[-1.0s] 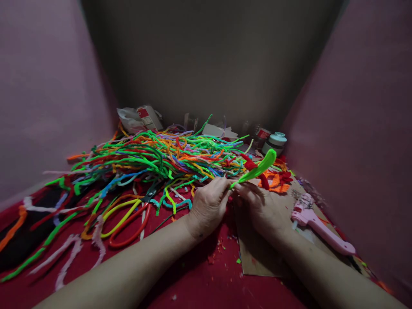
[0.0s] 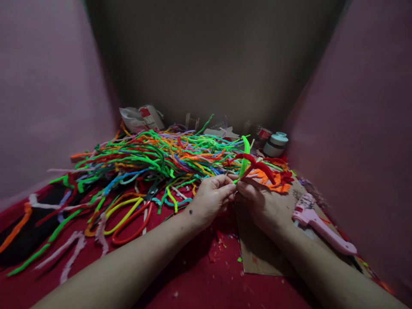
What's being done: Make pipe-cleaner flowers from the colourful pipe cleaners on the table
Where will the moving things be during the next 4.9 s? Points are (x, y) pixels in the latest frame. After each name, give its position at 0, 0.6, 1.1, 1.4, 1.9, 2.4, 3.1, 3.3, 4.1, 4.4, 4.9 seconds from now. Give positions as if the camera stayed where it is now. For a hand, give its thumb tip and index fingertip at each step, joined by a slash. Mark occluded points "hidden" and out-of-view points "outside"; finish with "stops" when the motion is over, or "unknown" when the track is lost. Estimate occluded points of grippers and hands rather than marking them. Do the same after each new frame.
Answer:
red pipe-cleaner flower with green leaf: (245, 170) (246, 171) (248, 172) (249, 171) (248, 173) (248, 173) (254, 174) (257, 174) (252, 173) (247, 170) (243, 169)
left hand: (239, 184)/(234, 191) (240, 189)/(242, 186) (240, 189)/(246, 185) (242, 188)/(248, 188) (235, 188)/(238, 194) (242, 187)/(239, 197) (242, 190)/(243, 193) (242, 190)/(244, 194) (239, 189)/(238, 198) (241, 188)/(235, 195) (243, 191)/(240, 197)

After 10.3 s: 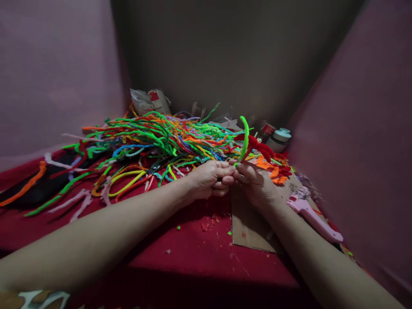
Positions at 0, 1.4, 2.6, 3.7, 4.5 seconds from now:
left hand: (239, 170)/(235, 178) (237, 168)/(230, 174) (231, 175)/(234, 175) (238, 169)/(237, 177) (236, 171)/(235, 175)
right hand: (239, 165)/(232, 164) (239, 167)/(237, 162) (237, 168)/(239, 176) (240, 165)/(232, 160) (241, 169)/(235, 160)

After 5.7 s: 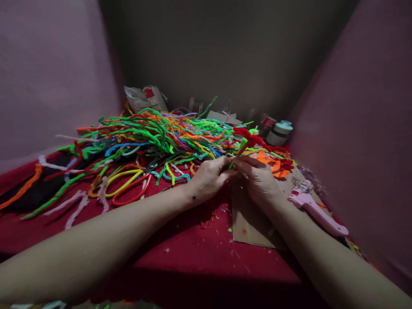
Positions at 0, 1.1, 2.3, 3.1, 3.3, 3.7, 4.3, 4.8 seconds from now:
left hand: (237, 172)/(234, 173) (238, 167)/(235, 179) (231, 170)/(231, 179) (235, 164)/(231, 175) (235, 165)/(233, 175) (234, 164)/(230, 176) (227, 166)/(230, 171) (234, 160)/(230, 167)
right hand: (235, 163)/(236, 161) (237, 163)/(235, 164) (233, 164)/(236, 172) (234, 162)/(232, 166) (233, 163)/(236, 171) (234, 163)/(234, 170) (232, 162)/(228, 165) (232, 164)/(228, 158)

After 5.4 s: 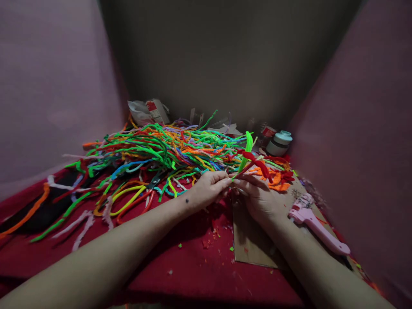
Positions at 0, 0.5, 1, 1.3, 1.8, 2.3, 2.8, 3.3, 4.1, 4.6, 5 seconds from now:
right hand: (236, 182)/(234, 176) (235, 180)/(230, 177) (236, 182)/(235, 177) (238, 183)/(237, 179) (232, 185)/(232, 178) (234, 181)/(230, 178) (233, 179)/(228, 179) (235, 182)/(231, 177) (234, 178)/(233, 184) (232, 179)/(226, 180) (234, 179)/(227, 177)

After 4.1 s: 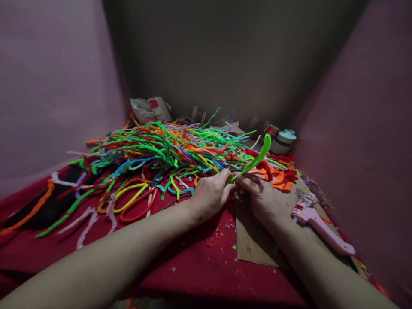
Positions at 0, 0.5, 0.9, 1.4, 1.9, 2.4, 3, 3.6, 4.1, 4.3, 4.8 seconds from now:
left hand: (233, 185)/(233, 183) (233, 182)/(232, 189) (240, 179)/(235, 186) (241, 181)/(247, 178) (233, 187)/(233, 181) (231, 184)/(236, 181) (234, 178)/(235, 184) (242, 178)/(239, 182) (236, 186)/(236, 184) (232, 181)/(233, 186) (237, 179)/(237, 187)
right hand: (237, 176)/(236, 182) (235, 177)/(229, 178) (238, 178)/(230, 176) (241, 179)/(235, 174) (241, 178)/(239, 174) (239, 177)/(232, 174) (236, 181)/(229, 178) (240, 179)/(234, 174) (239, 178)/(234, 175) (238, 177)/(233, 177) (240, 177)/(232, 180)

